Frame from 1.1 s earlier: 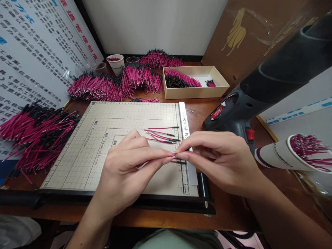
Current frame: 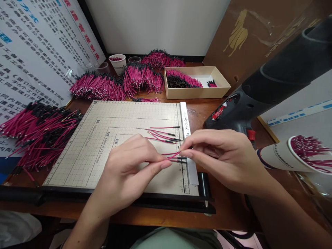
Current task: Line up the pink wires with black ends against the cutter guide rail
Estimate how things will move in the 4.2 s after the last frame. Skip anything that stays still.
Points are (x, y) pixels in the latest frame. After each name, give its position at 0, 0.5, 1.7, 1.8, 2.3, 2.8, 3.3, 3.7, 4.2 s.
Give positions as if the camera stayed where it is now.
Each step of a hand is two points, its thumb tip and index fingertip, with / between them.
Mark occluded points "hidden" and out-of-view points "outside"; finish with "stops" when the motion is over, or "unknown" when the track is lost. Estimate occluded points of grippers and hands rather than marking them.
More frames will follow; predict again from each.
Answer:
pink wire with black end: (161, 131) (161, 131) (161, 131) (161, 131) (161, 131) (163, 136) (158, 131) (155, 132) (159, 139)
left hand: (167, 159)/(166, 167) (164, 157)/(163, 162) (150, 147)/(150, 149) (151, 149)/(151, 152) (156, 145)/(160, 146) (154, 141)/(156, 135) (146, 134)/(145, 138) (141, 131)/(142, 135) (142, 136)/(145, 143)
right hand: (179, 150)/(179, 156) (180, 150)/(180, 155) (179, 146)/(174, 149) (179, 146)/(175, 149) (180, 144)/(176, 146) (177, 141)/(171, 139) (176, 142)/(175, 144) (177, 143)/(177, 147) (186, 144)/(191, 152)

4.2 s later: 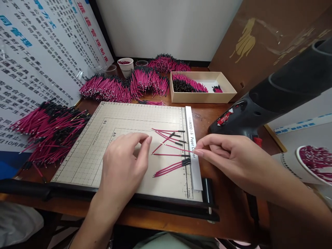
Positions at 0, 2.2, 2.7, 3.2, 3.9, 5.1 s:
pink wire with black end: (163, 142) (163, 142) (165, 143) (167, 143) (169, 138) (168, 138)
pink wire with black end: hidden (167, 136) (168, 140) (170, 144) (170, 148) (170, 152)
left hand: (147, 139)/(150, 146) (152, 131)/(153, 126) (167, 144)/(173, 146) (158, 141)/(161, 143) (159, 143)/(160, 147) (161, 145)/(160, 149)

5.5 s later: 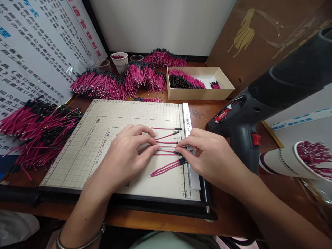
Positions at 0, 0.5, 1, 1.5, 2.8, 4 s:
left hand: (157, 144)/(157, 148) (154, 138)/(156, 138) (157, 140)/(155, 145) (156, 140)/(158, 145) (151, 142)/(154, 147) (150, 136)/(153, 137)

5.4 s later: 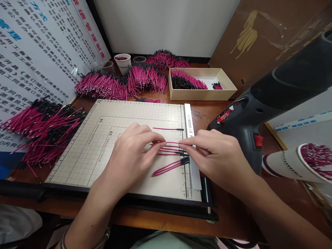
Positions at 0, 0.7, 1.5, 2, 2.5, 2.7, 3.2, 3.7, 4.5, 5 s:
pink wire with black end: (168, 129) (168, 129) (168, 129) (168, 129) (168, 129) (168, 129) (168, 129) (168, 129) (179, 129) hidden
bunch of pink wires with black ends: (170, 167) (170, 167) (170, 167) (172, 156) (170, 150) (170, 150) (169, 149) (170, 148) (178, 148) (176, 148)
left hand: (162, 142)/(164, 146) (156, 143)/(161, 138) (157, 155)/(160, 155) (172, 161)/(171, 142) (194, 175)/(180, 146) (183, 171)/(180, 142) (183, 163)/(175, 139) (190, 173)/(184, 145) (181, 142)/(176, 124) (186, 158)/(183, 139)
right hand: (183, 143)/(179, 146) (177, 144)/(173, 143) (184, 142)/(179, 145) (188, 139)/(183, 141) (193, 140)/(185, 139) (190, 141)/(183, 140) (186, 143)/(183, 144) (187, 143)/(185, 146) (195, 135)/(189, 130) (194, 136)/(186, 132)

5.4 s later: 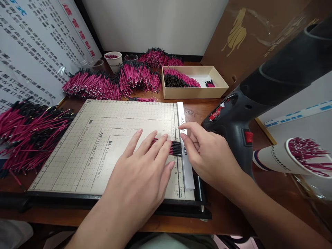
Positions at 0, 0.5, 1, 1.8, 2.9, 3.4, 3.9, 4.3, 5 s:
left hand: (173, 159)/(172, 141) (171, 166)/(172, 147) (172, 167)/(173, 148) (173, 172)/(174, 152) (179, 182)/(176, 159) (181, 167)/(170, 137) (188, 170)/(176, 140) (193, 172)/(181, 140) (189, 166)/(175, 138)
right hand: (185, 135)/(179, 132) (183, 135)/(178, 133) (183, 135)/(177, 132) (184, 135)/(178, 133) (182, 138)/(177, 140) (181, 140)/(178, 144) (184, 138)/(181, 141) stops

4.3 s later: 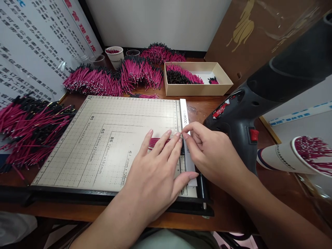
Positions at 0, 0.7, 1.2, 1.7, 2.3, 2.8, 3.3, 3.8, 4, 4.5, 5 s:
left hand: (197, 169)/(184, 138) (192, 163)/(177, 136) (180, 153)/(179, 132) (178, 163)/(172, 136) (174, 185)/(166, 155) (174, 180)/(165, 152) (173, 177)/(166, 147) (181, 168)/(174, 140) stops
right hand: (187, 135)/(184, 138) (187, 133)/(185, 136) (188, 134)/(185, 137) (184, 135)/(180, 137) (181, 146)/(173, 138) (181, 148)/(173, 139) (181, 148)/(172, 139) (184, 151)/(172, 142) (185, 151)/(172, 142) (185, 150)/(172, 139) (183, 148)/(177, 144)

